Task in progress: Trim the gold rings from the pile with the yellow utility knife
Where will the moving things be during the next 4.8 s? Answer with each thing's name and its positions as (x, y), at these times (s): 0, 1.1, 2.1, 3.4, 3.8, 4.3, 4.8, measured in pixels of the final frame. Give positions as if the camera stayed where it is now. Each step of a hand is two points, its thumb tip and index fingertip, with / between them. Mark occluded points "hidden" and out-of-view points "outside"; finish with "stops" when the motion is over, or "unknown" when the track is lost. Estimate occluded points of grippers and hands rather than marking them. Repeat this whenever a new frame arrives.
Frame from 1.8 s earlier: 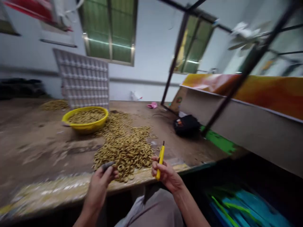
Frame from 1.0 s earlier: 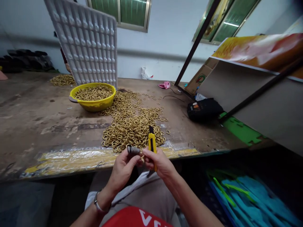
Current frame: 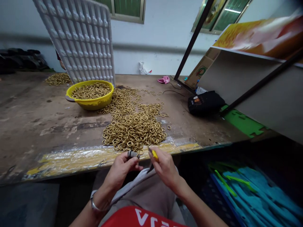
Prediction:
yellow utility knife: (154, 154) (144, 163) (141, 152) (142, 157) (153, 142) (134, 154) (145, 157)
left hand: (140, 158)/(138, 161) (140, 162)/(141, 165) (123, 160)/(126, 161) (137, 155)/(135, 157) (135, 160)/(131, 163) (118, 159)/(118, 160) (136, 161)/(135, 157)
right hand: (152, 155)/(148, 151) (151, 164)/(145, 164) (142, 155)/(142, 155) (147, 159)/(144, 160) (156, 147)/(154, 148) (136, 156)/(137, 156) (134, 149)/(139, 154)

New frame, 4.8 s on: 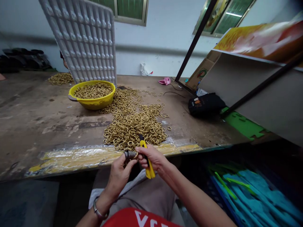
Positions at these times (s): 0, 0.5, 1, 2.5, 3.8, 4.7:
yellow utility knife: (146, 156) (142, 157) (153, 144) (140, 158) (149, 151) (142, 156)
gold ring: (135, 154) (135, 157) (132, 161) hidden hidden hidden
left hand: (136, 160)/(136, 156) (137, 155)/(135, 158) (133, 160)/(132, 166) (135, 156)/(133, 158) (135, 155)/(137, 156) (137, 155)/(135, 158)
right hand: (135, 149)/(139, 153) (143, 158)/(143, 161) (152, 145)/(152, 147) (145, 160)/(142, 160) (139, 147)/(141, 151) (147, 158)/(140, 157)

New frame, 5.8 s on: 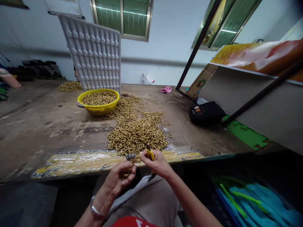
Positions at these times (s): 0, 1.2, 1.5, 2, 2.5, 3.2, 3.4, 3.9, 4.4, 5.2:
yellow utility knife: (151, 154) (156, 151) (145, 160) (149, 150) (151, 152) (151, 152) (151, 153) (153, 149) (154, 161) (156, 156)
gold ring: hidden (137, 172) (124, 162) hidden hidden hidden hidden hidden hidden hidden
gold ring: hidden hidden hidden (141, 154) (142, 160) (143, 160) (141, 157) (140, 162) (141, 162) (140, 164)
left hand: (132, 162)/(132, 163) (137, 171)/(132, 177) (125, 161)/(124, 166) (134, 160)/(133, 162) (141, 159)/(141, 164) (143, 161)/(141, 166) (141, 157)/(140, 162) (139, 165)/(136, 171) (139, 165)/(136, 164) (139, 162)/(141, 163)
right hand: (141, 157)/(145, 162) (156, 152)/(155, 155) (143, 163)/(143, 163) (142, 153)/(144, 158) (142, 155)/(145, 161) (142, 152)/(144, 159) (145, 153)/(146, 159) (154, 152)/(153, 156) (142, 157)/(142, 158) (143, 160)/(144, 162)

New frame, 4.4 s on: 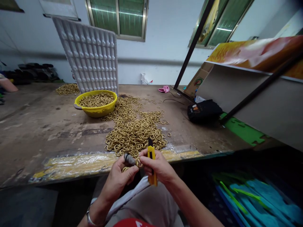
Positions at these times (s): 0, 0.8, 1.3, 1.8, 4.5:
yellow utility knife: (151, 161) (153, 156) (144, 164) (144, 157) (149, 157)
left hand: (137, 166)/(134, 165) (137, 162)/(139, 163) (137, 162)/(135, 164) (136, 171)/(133, 174) (137, 168)/(135, 176)
right hand: (139, 158)/(140, 159) (141, 160)/(142, 162) (148, 166)/(139, 162) (153, 158)/(148, 158) (136, 160)/(141, 168)

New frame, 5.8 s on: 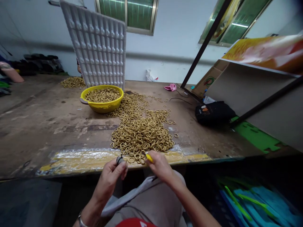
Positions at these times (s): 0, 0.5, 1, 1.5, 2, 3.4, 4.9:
yellow utility knife: (149, 158) (153, 156) (154, 167) (145, 166) (151, 151) (142, 163) (147, 172)
gold ring: hidden (144, 159) (141, 162) (139, 165) (125, 166) hidden hidden
left hand: (125, 164)/(124, 173) (132, 164)/(133, 170) (144, 166)/(145, 168) (141, 163)/(138, 168) (125, 165)/(123, 172) (139, 160)/(136, 164) (139, 166)/(138, 167)
right hand: (147, 158)/(149, 160) (144, 158)/(146, 161) (144, 159)/(146, 167) (150, 168)/(144, 167) (149, 153)/(150, 156) (147, 166)/(140, 164) (139, 160)/(141, 163)

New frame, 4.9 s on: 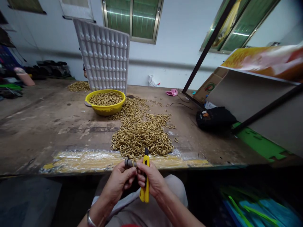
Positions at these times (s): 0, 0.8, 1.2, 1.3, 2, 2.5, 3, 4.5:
yellow utility knife: (145, 175) (145, 159) (144, 159) (142, 158) (149, 164) (143, 168) (142, 158) (144, 163)
gold ring: (135, 164) (135, 170) hidden hidden hidden hidden hidden hidden
left hand: (137, 168)/(136, 169) (136, 174)/(132, 179) (126, 164)/(125, 171) (124, 164)/(124, 169) (137, 167)/(137, 170) (138, 171)/(135, 175) (123, 165)/(122, 171) (121, 167)/(119, 174)
right hand: (138, 162)/(139, 166) (153, 162)/(149, 163) (144, 161)/(145, 161) (144, 161)/(144, 161) (140, 164)/(140, 168) (151, 167)/(144, 166) (146, 161)/(144, 161) (145, 165)/(144, 166)

